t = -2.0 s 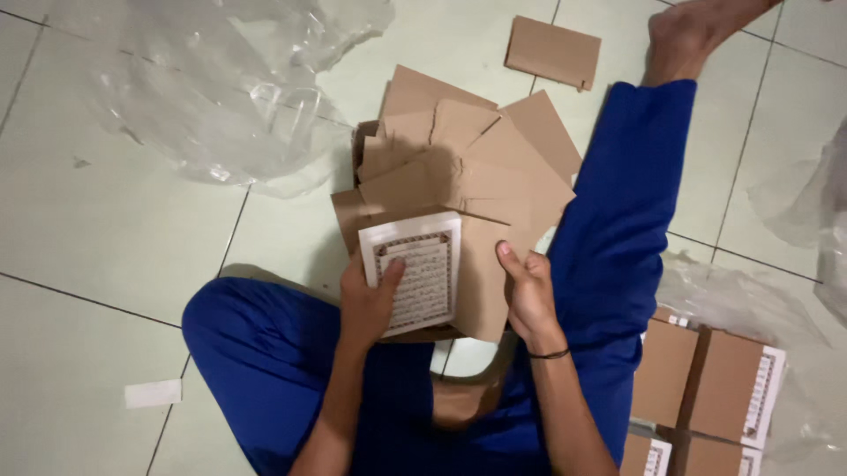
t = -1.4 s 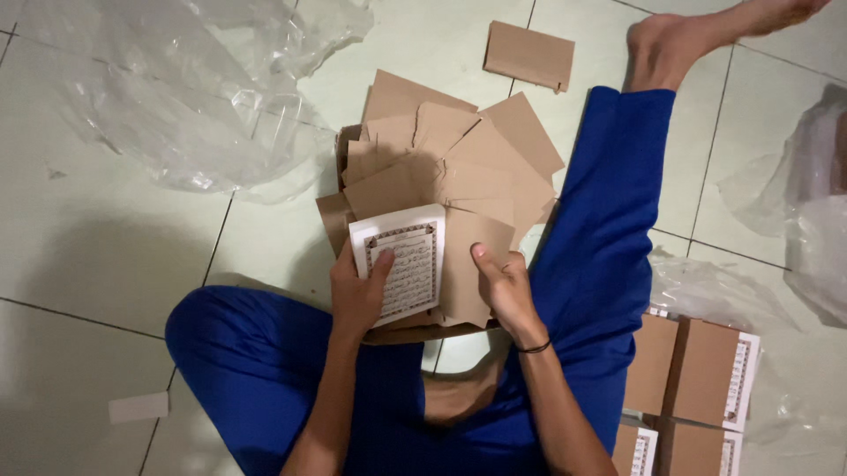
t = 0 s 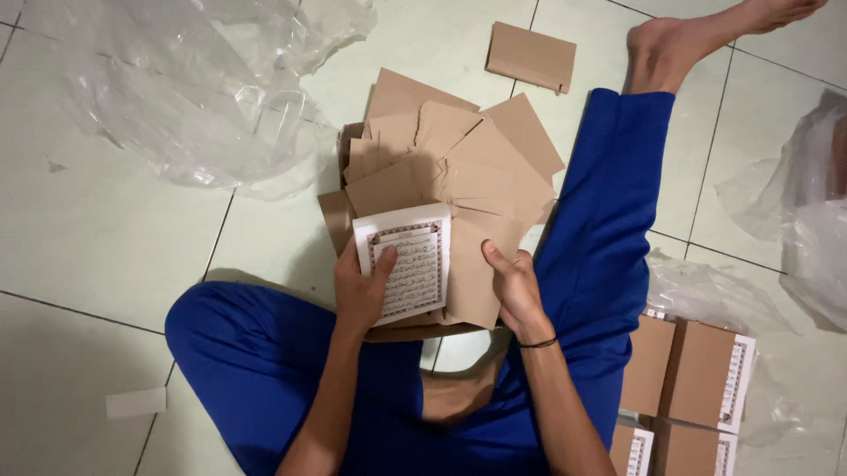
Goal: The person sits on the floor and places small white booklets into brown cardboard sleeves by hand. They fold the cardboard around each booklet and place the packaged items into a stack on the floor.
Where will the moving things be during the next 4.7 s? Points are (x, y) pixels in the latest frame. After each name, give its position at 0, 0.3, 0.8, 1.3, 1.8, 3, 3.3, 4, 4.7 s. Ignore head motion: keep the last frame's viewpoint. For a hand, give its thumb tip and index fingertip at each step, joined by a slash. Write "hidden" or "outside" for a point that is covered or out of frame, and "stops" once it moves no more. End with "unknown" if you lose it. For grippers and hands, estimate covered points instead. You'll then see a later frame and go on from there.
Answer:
white booklet with Arabic text: (404, 264) (400, 263) (390, 257) (392, 258) (393, 257) (390, 254) (389, 255) (387, 252) (379, 248)
brown cardboard piece: (479, 267) (480, 263) (473, 256) (476, 255) (476, 252) (472, 241) (471, 240) (468, 230) (475, 224)
left hand: (390, 254)/(385, 244) (388, 254)/(383, 238) (376, 258)/(367, 241) (376, 259)/(373, 248) (379, 258)/(368, 244) (374, 254)/(367, 238) (375, 257)/(367, 241) (374, 258)/(363, 244) (362, 254)/(352, 240)
right hand: (485, 240)/(477, 254) (487, 240)/(478, 254) (472, 260)/(475, 286) (480, 253)/(484, 279) (481, 254)/(482, 272) (473, 258)/(476, 282) (474, 254)/(473, 277) (482, 252)/(475, 268) (476, 248)/(471, 259)

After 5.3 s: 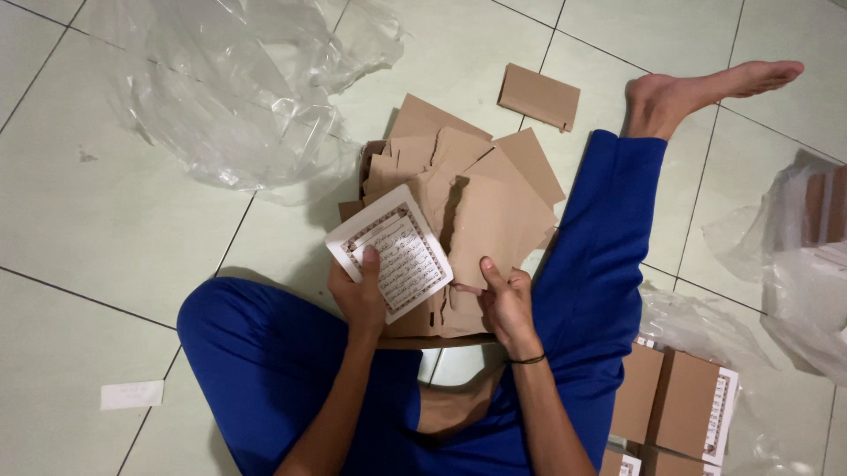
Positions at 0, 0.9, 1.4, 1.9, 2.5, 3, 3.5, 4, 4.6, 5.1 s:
white booklet with Arabic text: (392, 254) (385, 260) (392, 270) (466, 307) (463, 296) (461, 295) (452, 295) (446, 285) (432, 284) (439, 289)
brown cardboard piece: (488, 237) (515, 232) (516, 172) stops
brown cardboard piece: hidden hidden hidden (475, 292) hidden hidden (459, 282) (457, 284) (445, 286) (454, 286)
left hand: (371, 257)/(366, 247) (357, 267)/(357, 252) (365, 281)/(367, 280) (470, 336)/(476, 327) (436, 301)/(447, 285) (433, 299)/(442, 279) (450, 319)/(462, 313) (389, 263)/(394, 245) (418, 271)/(403, 267) (426, 278)/(420, 266)
right hand: (484, 266)/(479, 277) (502, 263)/(495, 276) (574, 264)/(592, 257) (509, 285)/(487, 285) (521, 297)/(515, 275) (524, 271)/(521, 273) (507, 271)/(478, 267) (472, 313)/(467, 292) (444, 298)/(450, 277) (452, 296)/(454, 273)

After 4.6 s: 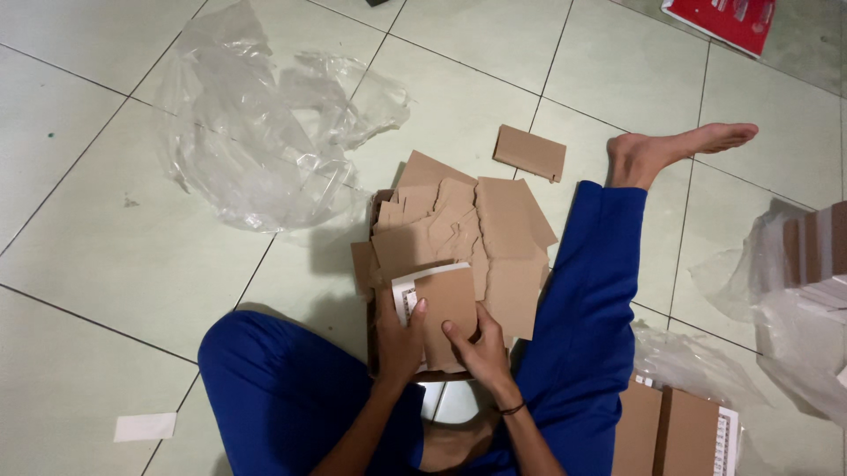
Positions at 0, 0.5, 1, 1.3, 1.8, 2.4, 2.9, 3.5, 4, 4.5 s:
brown cardboard piece: (447, 319) (456, 319) (455, 317) (446, 300) (447, 303) (454, 302) (456, 307) (486, 326) (485, 332) (478, 321)
left hand: (423, 303)/(409, 300) (430, 310)/(425, 300) (429, 304)/(421, 292) (418, 299)/(410, 285) (422, 305)/(412, 288) (424, 309)/(420, 297) (416, 305)/(423, 310) (450, 312)/(417, 296) (432, 318)/(412, 317) (421, 311)/(402, 313)
right hand: (447, 332)/(452, 312) (454, 329)/(456, 308) (453, 327)/(459, 309) (432, 331)/(473, 291) (432, 332)/(470, 292) (433, 329)/(477, 290) (426, 344)/(472, 289) (496, 310)/(496, 342) (487, 313)/(487, 305) (495, 301)/(489, 316)

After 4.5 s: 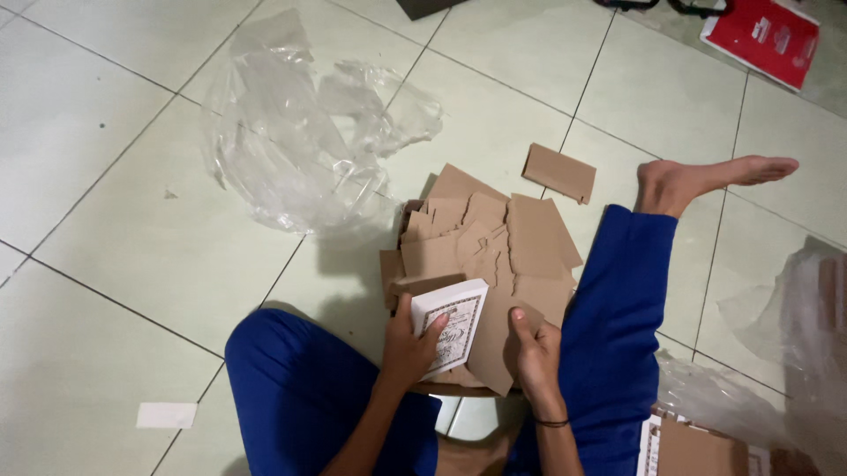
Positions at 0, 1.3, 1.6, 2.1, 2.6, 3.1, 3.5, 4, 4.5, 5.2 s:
white booklet with Arabic text: (446, 329) (431, 302) (427, 308) (426, 309) (343, 275) (427, 297) (500, 344) (494, 331) (481, 347) (467, 314)
brown cardboard piece: (503, 338) (497, 305) (503, 312) (499, 314) (500, 315) (567, 323) stops
left hand: (445, 324)/(425, 324) (426, 308)/(407, 308) (420, 310)/(403, 312) (420, 309)/(402, 309) (298, 305)/(274, 308) (408, 304)/(389, 297) (488, 392)/(496, 383) (467, 338)/(443, 292) (457, 339)/(487, 325) (450, 316)/(433, 308)
right hand: (519, 319)/(511, 334) (491, 301)/(490, 334) (502, 300)/(500, 334) (510, 301)/(501, 325) (535, 322)/(541, 350) (466, 342)/(427, 368) (521, 326)/(484, 322) (522, 347)/(487, 312) (504, 338)/(509, 307) (473, 333)/(507, 297)

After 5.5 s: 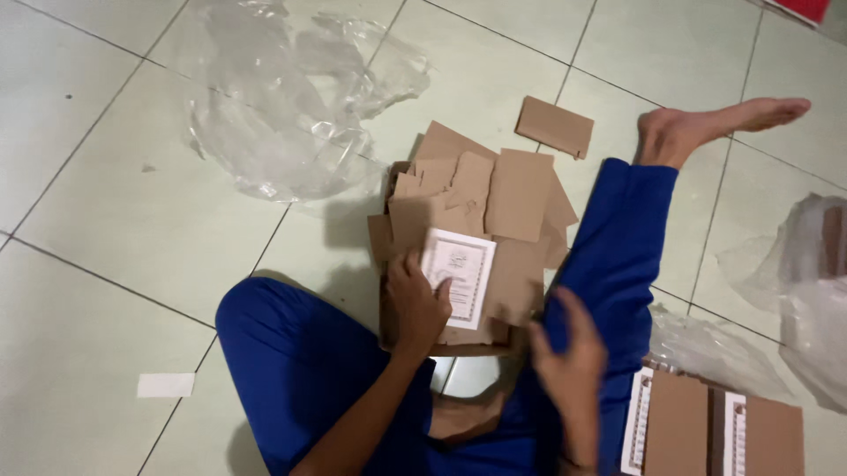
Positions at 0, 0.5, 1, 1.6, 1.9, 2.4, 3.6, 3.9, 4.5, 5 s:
white booklet with Arabic text: (455, 278) (450, 276) (436, 277) (429, 282) stops
white booklet with Arabic text: (667, 423) (672, 412) (676, 415) (487, 367) (430, 360) (476, 302) (391, 279) (383, 277) (466, 302) (443, 303)
brown cardboard piece: hidden hidden hidden hidden hidden (424, 274) (539, 293) (512, 255) (402, 221) (402, 221)
left hand: (449, 286)/(422, 267) (471, 295)/(459, 271) (466, 294)/(458, 271) (457, 303)/(487, 315) (433, 329)/(432, 296) (462, 307)/(440, 256) (375, 275)/(367, 266) (363, 271)/(358, 272) (447, 351)/(466, 331) (431, 300)/(436, 284)
right hand: (537, 333)/(563, 299) (628, 404)/(715, 416) (648, 394)/(716, 420) (443, 415)/(461, 381) (422, 324)/(462, 283) (498, 325)/(495, 323) (584, 278)/(575, 309) (566, 246)/(554, 263) (507, 306)/(482, 294) (461, 299)/(480, 258)

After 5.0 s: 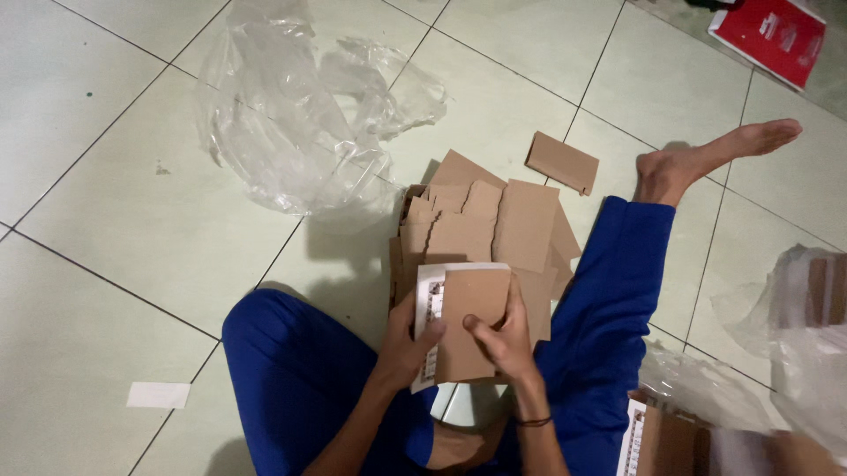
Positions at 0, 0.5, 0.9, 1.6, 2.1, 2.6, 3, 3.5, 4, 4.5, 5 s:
white booklet with Arabic text: (462, 305) (462, 305) (462, 305) (462, 305) (462, 305) (457, 341) (452, 332) (463, 330) (457, 282) (444, 290) (429, 297)
white booklet with Arabic text: (461, 325) (451, 310) (378, 290) (353, 268) (402, 283) (492, 292) (482, 294) (498, 291) (518, 285) (511, 288) (503, 295)
brown cardboard piece: (474, 324) (483, 298) (520, 311) (539, 284) (510, 215) stops
left hand: (444, 322)/(447, 305) (440, 318)/(434, 324) (353, 292)/(354, 307) (311, 290)/(320, 292) (372, 272)/(380, 273) (439, 313)/(427, 291) (437, 318)/(424, 299) (444, 313)/(437, 300) (428, 299)/(420, 278) (425, 305)/(414, 285) (421, 291)/(412, 291)
right hand: (471, 322)/(491, 282) (472, 327)/(481, 292) (588, 311)/(566, 314) (556, 279)/(551, 287) (467, 292)/(456, 293) (512, 323)/(512, 319) (506, 321)/(505, 318) (521, 316)/(518, 312) (536, 325)/(536, 307) (526, 329)/(530, 308) (525, 334)/(533, 333)

